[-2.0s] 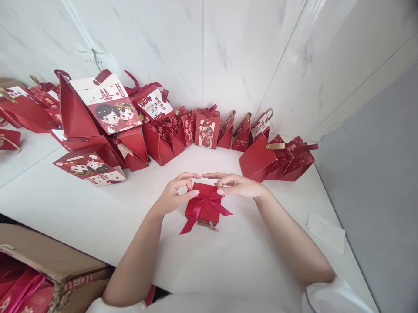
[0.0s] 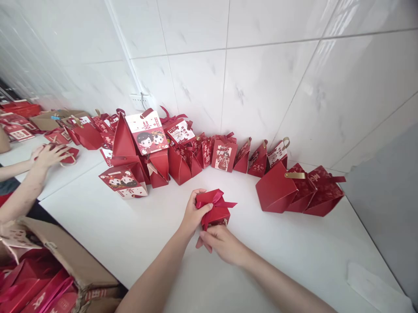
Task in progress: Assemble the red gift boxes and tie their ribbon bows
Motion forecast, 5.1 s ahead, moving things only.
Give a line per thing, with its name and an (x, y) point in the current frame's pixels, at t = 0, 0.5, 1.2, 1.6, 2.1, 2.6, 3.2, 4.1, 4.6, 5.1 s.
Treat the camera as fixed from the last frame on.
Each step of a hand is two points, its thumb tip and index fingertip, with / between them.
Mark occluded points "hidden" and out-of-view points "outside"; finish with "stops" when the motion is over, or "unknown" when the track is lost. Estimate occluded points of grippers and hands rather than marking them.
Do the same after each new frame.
left hand: (211, 204)/(205, 193) (215, 203)/(209, 192) (216, 201)/(209, 192) (217, 202)/(210, 193) (218, 204)/(211, 195) (219, 208)/(214, 198) (219, 209)/(214, 198) (210, 200)/(210, 205) stops
right hand: (200, 230)/(211, 253) (201, 230)/(202, 247) (205, 222)/(202, 231) (205, 228)/(205, 236) (211, 236)/(217, 247) (230, 214)/(238, 218) (234, 217)/(242, 218) (230, 189)/(234, 214) (223, 197)/(229, 212) (229, 204)/(234, 213)

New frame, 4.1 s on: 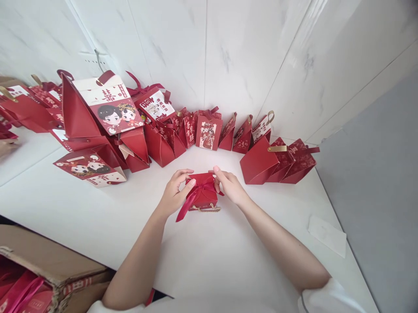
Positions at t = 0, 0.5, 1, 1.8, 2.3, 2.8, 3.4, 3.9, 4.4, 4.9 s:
red gift box with ribbon bow and gold rope handle: (202, 191) (201, 191) (202, 191) (203, 192) (203, 192) (204, 193) (206, 194) (207, 186) (211, 158) (219, 135)
left hand: (194, 181)/(195, 186) (192, 177)/(194, 187) (192, 179)/(193, 188) (191, 179)/(189, 191) (191, 180)/(191, 189) (207, 184)/(200, 175) (207, 184)/(206, 175) (202, 203)/(195, 165) (204, 181)/(190, 143) (206, 143)/(205, 139)
right hand: (214, 168)/(219, 191) (208, 177)/(214, 190) (214, 183)/(219, 191) (216, 184)/(223, 192) (216, 184)/(224, 192) (216, 176)/(218, 181) (214, 173)/(214, 175) (227, 170)/(226, 164) (216, 183)/(236, 130) (214, 156)/(251, 109)

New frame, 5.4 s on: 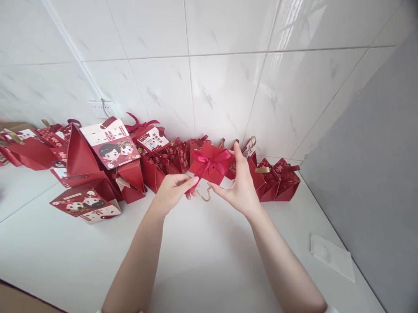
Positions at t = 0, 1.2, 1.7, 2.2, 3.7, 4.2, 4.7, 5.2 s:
red gift box with ribbon bow and gold rope handle: (210, 164) (200, 182) (203, 194) (198, 195) outside (9, 247) (30, 241) hidden
left hand: (199, 177)/(198, 188) (202, 180)/(199, 167) (205, 188)/(199, 169) (195, 174)/(203, 174) (3, 246)/(43, 209) outside/(27, 231) (25, 246)/(47, 216) unknown
right hand: (209, 183)/(236, 142) (206, 204)/(218, 153) (217, 180)/(218, 181) (221, 193)/(210, 169) (197, 221)/(192, 218) stops

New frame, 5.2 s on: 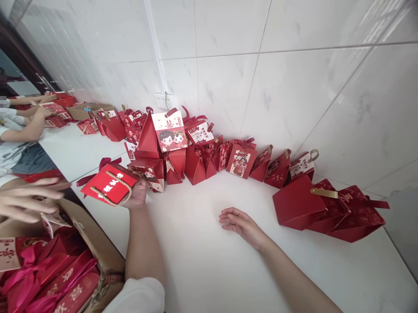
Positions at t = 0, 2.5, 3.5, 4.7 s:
small red and cream cartoon couple box: (155, 184) hidden hidden (171, 174)
small red and cream cartoon couple box: (148, 170) hidden (269, 192) (272, 187)
right hand: (230, 215)/(223, 214) (310, 238)/(301, 209) (278, 188)/(279, 178) (285, 187)/(284, 181)

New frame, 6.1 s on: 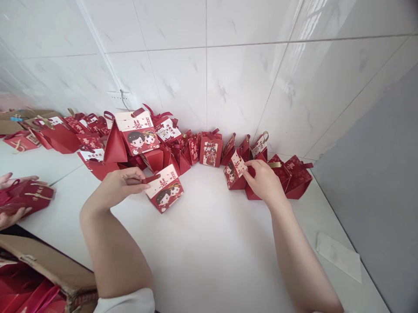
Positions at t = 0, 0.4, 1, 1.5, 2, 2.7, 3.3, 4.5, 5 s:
red gift box with ribbon bow and gold rope handle: (27, 197) (27, 197) (27, 197) (27, 197) (80, 219) (142, 193) (182, 198) (196, 201) (197, 202)
small red and cream cartoon couple box: (160, 188) (188, 185) (198, 193) (199, 194) (208, 174) (207, 169) stops
right hand: (246, 170)/(245, 166) (240, 171)/(239, 167) (211, 194)/(203, 188) (209, 197)/(203, 188) (213, 178)/(214, 167) (218, 172)/(220, 161) (202, 217)/(198, 167) (204, 220)/(195, 211) (209, 187)/(218, 201)

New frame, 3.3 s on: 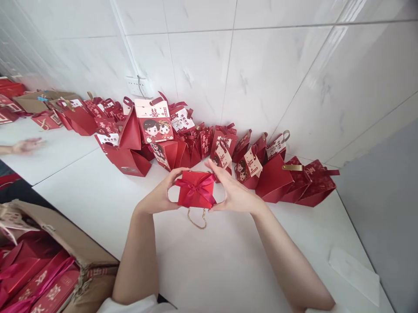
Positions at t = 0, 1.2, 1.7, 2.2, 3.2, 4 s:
red gift box with ribbon bow and gold rope handle: (197, 190) (208, 194) stops
left hand: (186, 203)/(189, 168) (203, 181)/(206, 178) (209, 189)/(208, 178) (212, 193)/(208, 182) (202, 180)/(194, 190) (195, 175)/(190, 188)
right hand: (211, 211)/(212, 160) (212, 214)/(204, 204) (220, 182)/(227, 197) (218, 204)/(222, 212) (219, 181)/(225, 186) (222, 177)/(228, 187)

